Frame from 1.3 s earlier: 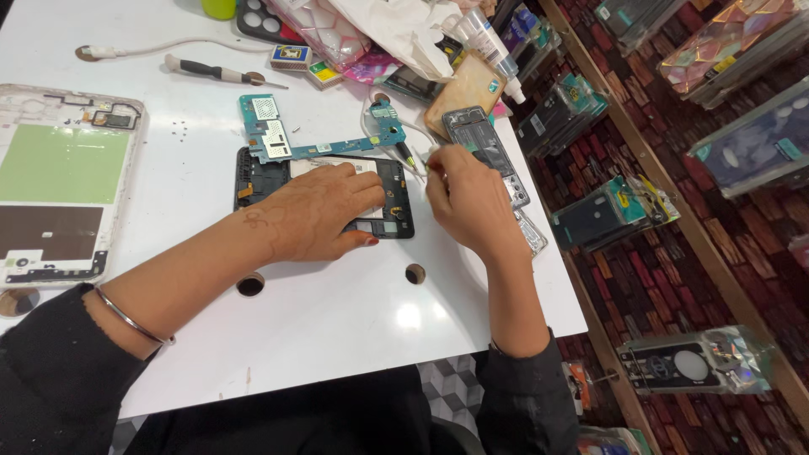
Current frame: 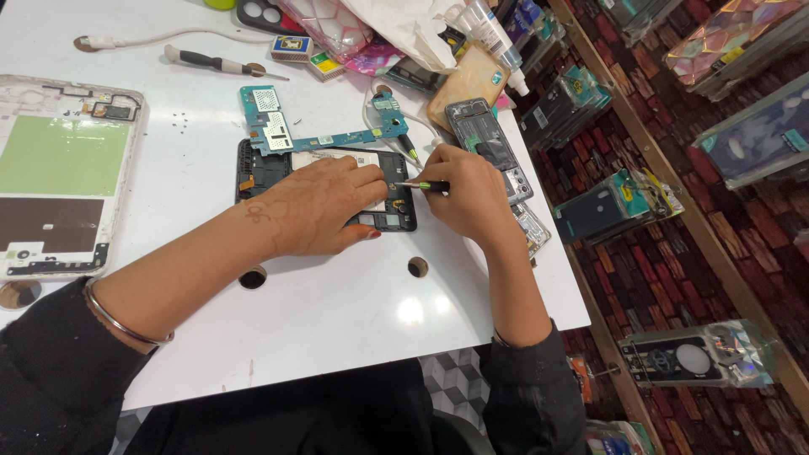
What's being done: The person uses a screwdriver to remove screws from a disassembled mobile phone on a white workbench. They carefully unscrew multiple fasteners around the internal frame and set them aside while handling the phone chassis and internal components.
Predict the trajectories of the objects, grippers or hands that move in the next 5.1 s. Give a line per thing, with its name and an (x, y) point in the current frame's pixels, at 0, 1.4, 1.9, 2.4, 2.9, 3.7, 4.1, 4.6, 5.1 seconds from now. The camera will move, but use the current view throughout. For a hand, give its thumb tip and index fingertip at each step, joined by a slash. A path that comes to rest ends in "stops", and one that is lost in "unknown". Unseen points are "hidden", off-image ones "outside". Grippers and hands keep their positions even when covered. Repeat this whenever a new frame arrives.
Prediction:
green and black screwdriver: (426, 186) (420, 176) (428, 171) (417, 175) (424, 174) (427, 173) (428, 174) (420, 175) (428, 168)
left hand: (373, 239)/(377, 204) (372, 239)/(375, 203) (375, 237)/(384, 198) (376, 237)/(383, 199) (373, 237)/(382, 199) (374, 234)/(396, 201) (364, 224)/(396, 199) (370, 221)/(401, 200) (272, 149)/(285, 125)
right hand: (429, 190)/(414, 181) (423, 183)/(409, 169) (440, 177)/(416, 167) (433, 178)/(411, 171) (432, 183)/(411, 170) (434, 180)/(410, 170) (435, 184)/(410, 173) (424, 185)/(411, 167) (401, 204)/(414, 149)

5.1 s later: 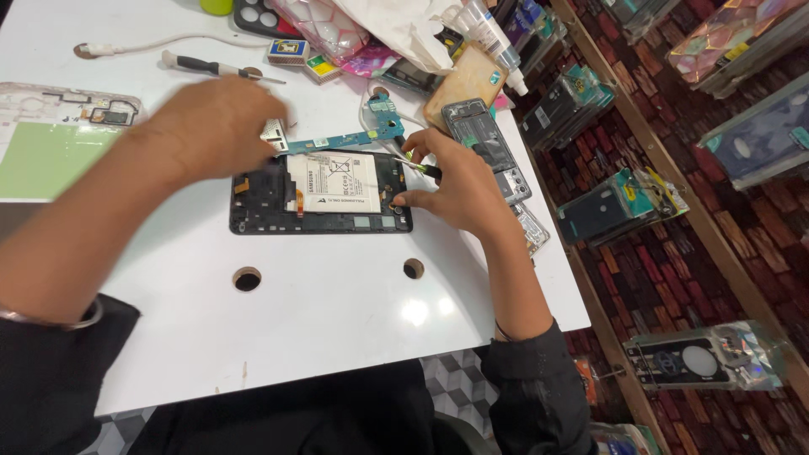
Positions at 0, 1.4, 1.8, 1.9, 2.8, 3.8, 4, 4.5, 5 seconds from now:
green and black screwdriver: (423, 168) hidden hidden hidden (265, 143) (303, 134) (300, 138) (343, 170) (333, 231)
blue L-shaped circuit board: (302, 145) (302, 145) (302, 145) (302, 145) (302, 145) (302, 145) (269, 145) (281, 183) (287, 231)
left hand: (270, 152)/(283, 128) (201, 195)/(236, 182) (206, 202)/(237, 190) (203, 202)/(234, 193) (204, 202)/(225, 194) (207, 190)/(211, 188) (207, 189)/(218, 184) (184, 197)/(211, 192) (229, 170)/(240, 142)
right hand: (397, 204)/(409, 149) (289, 177)/(294, 159) (282, 173)/(272, 168) (283, 172)/(271, 167) (243, 185)/(262, 140) (287, 147)/(291, 122) (289, 150)/(288, 135) (327, 183)/(319, 164) (323, 236)/(308, 223)

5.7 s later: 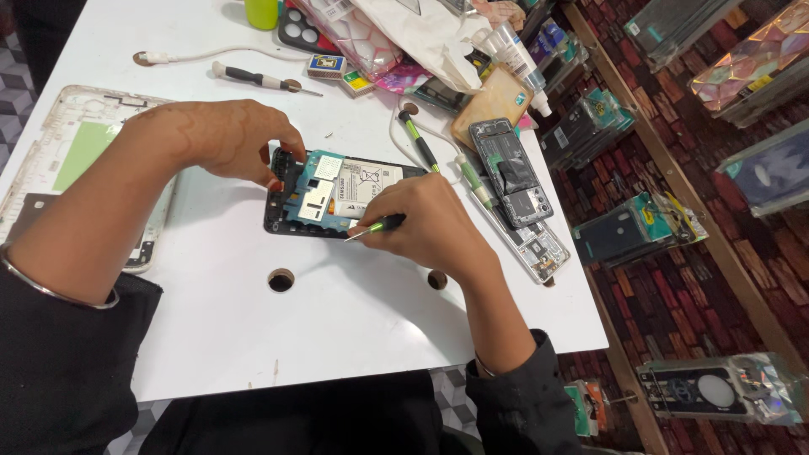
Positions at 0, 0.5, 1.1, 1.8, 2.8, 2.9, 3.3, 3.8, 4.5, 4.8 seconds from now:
green and black screwdriver: (378, 226) (366, 234) (366, 230) (418, 171) (443, 183) (445, 182) (439, 194) (451, 179) (423, 186) (449, 163)
blue L-shaped circuit board: (331, 222) (324, 230) (324, 228) (330, 229) (361, 232) (365, 233) (369, 234) (374, 239) stops
left hand: (272, 190)/(298, 157) (258, 187)/(293, 162) (245, 184)/(265, 179) (280, 250)/(332, 167) (365, 264)/(389, 177) (369, 265)/(389, 176) (395, 264)/(410, 205) (391, 272)/(394, 252) (388, 270)/(399, 253) (395, 271)/(402, 251)
right hand: (366, 241)/(362, 222) (359, 248)/(351, 232) (362, 244)/(350, 226) (391, 162)/(405, 166) (443, 190)/(444, 180) (447, 190)/(443, 179) (434, 204)/(444, 191) (442, 187)/(452, 182) (423, 199)/(425, 190) (450, 169)/(453, 167)

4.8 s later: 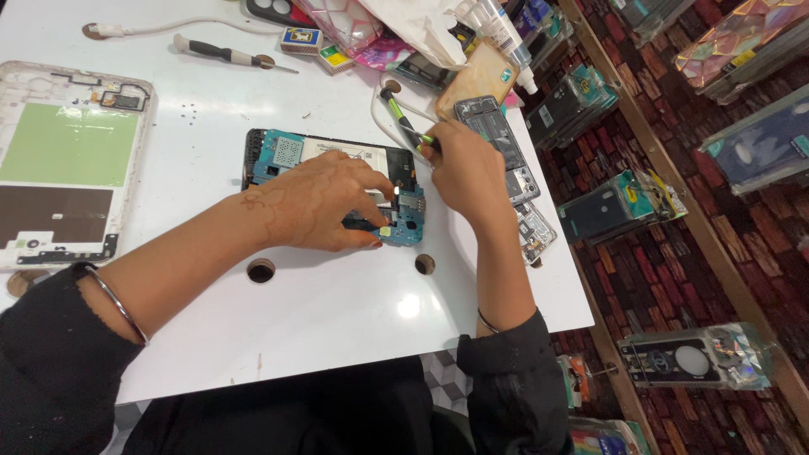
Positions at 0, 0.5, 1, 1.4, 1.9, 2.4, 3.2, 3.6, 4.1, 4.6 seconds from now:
green and black screwdriver: (427, 140) (442, 154) (444, 144) (412, 163) (412, 163) (411, 158) (404, 167) (386, 144) (397, 149) (399, 148)
blue L-shaped circuit board: (351, 221) (353, 210) (335, 212) (318, 208) (317, 208) (317, 207) (313, 208) (314, 208) (312, 210) (342, 209)
left hand: (374, 253)/(381, 232) (378, 231)/(380, 209) (319, 218)/(330, 134) (254, 212)/(288, 132) (253, 217)/(290, 130) (258, 223)/(291, 134) (256, 226)/(290, 140) (257, 226)/(289, 144) (262, 223)/(283, 140) (343, 235)/(344, 154)
right hand: (429, 146)/(432, 144) (439, 167)/(445, 159) (433, 153)/(439, 146) (399, 199)/(398, 168) (408, 223)/(399, 172) (405, 223)/(401, 169) (390, 191)/(404, 174) (397, 192)/(405, 169) (393, 192)/(408, 172) (392, 185)/(414, 172)

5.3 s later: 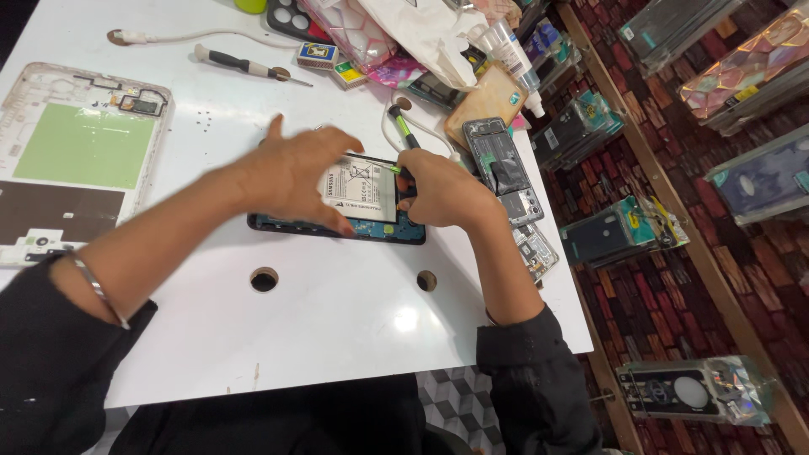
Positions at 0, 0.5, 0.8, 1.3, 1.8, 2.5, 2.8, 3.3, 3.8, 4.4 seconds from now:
green and black screwdriver: (396, 169) (378, 166) (333, 193) (329, 193) (330, 193) (332, 191) (336, 189) (337, 187) (338, 182) (360, 151)
blue L-shaped circuit board: (354, 226) (323, 221) stops
left hand: (349, 234)/(362, 144) (294, 192)/(296, 166) (294, 218)/(297, 172) (297, 235)/(299, 171) (297, 237)/(300, 171) (299, 236)/(302, 170) (299, 237)/(303, 170) (299, 236)/(303, 170) (299, 238)/(302, 172) (311, 196)/(319, 179)
right hand: (409, 211)/(408, 182) (390, 201)/(376, 183) (316, 213)/(312, 197) (317, 213)/(316, 199) (325, 211)/(317, 196) (327, 211)/(318, 204) (325, 212)/(319, 197) (325, 213)/(321, 197) (325, 215)/(322, 200) (346, 165)/(347, 155)

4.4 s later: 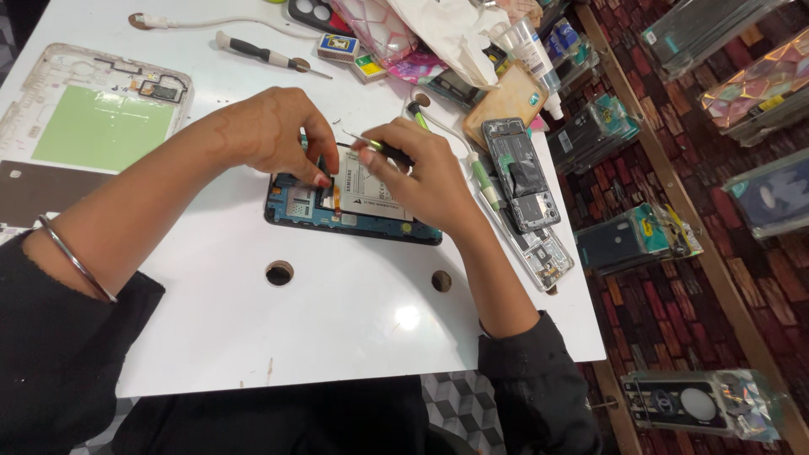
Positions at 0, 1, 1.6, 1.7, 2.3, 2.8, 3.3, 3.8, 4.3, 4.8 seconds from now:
green and black screwdriver: (375, 145) (350, 196) (344, 211) (344, 212) (345, 216) (353, 206) (375, 193) (371, 203) (369, 209) (370, 210)
left hand: (324, 189)/(331, 172) (322, 196)/(329, 183) (325, 198)/(326, 183) (324, 198)/(327, 184) (315, 203)/(328, 176) (315, 203)/(334, 179) (320, 205)/(335, 188) stops
right hand: (361, 159)/(362, 149) (344, 211)/(331, 197) (361, 201)/(336, 207) (364, 203)/(339, 207) (365, 206)/(339, 210) (359, 210)/(333, 207) (376, 207)/(369, 186) (373, 217)/(363, 200) stops

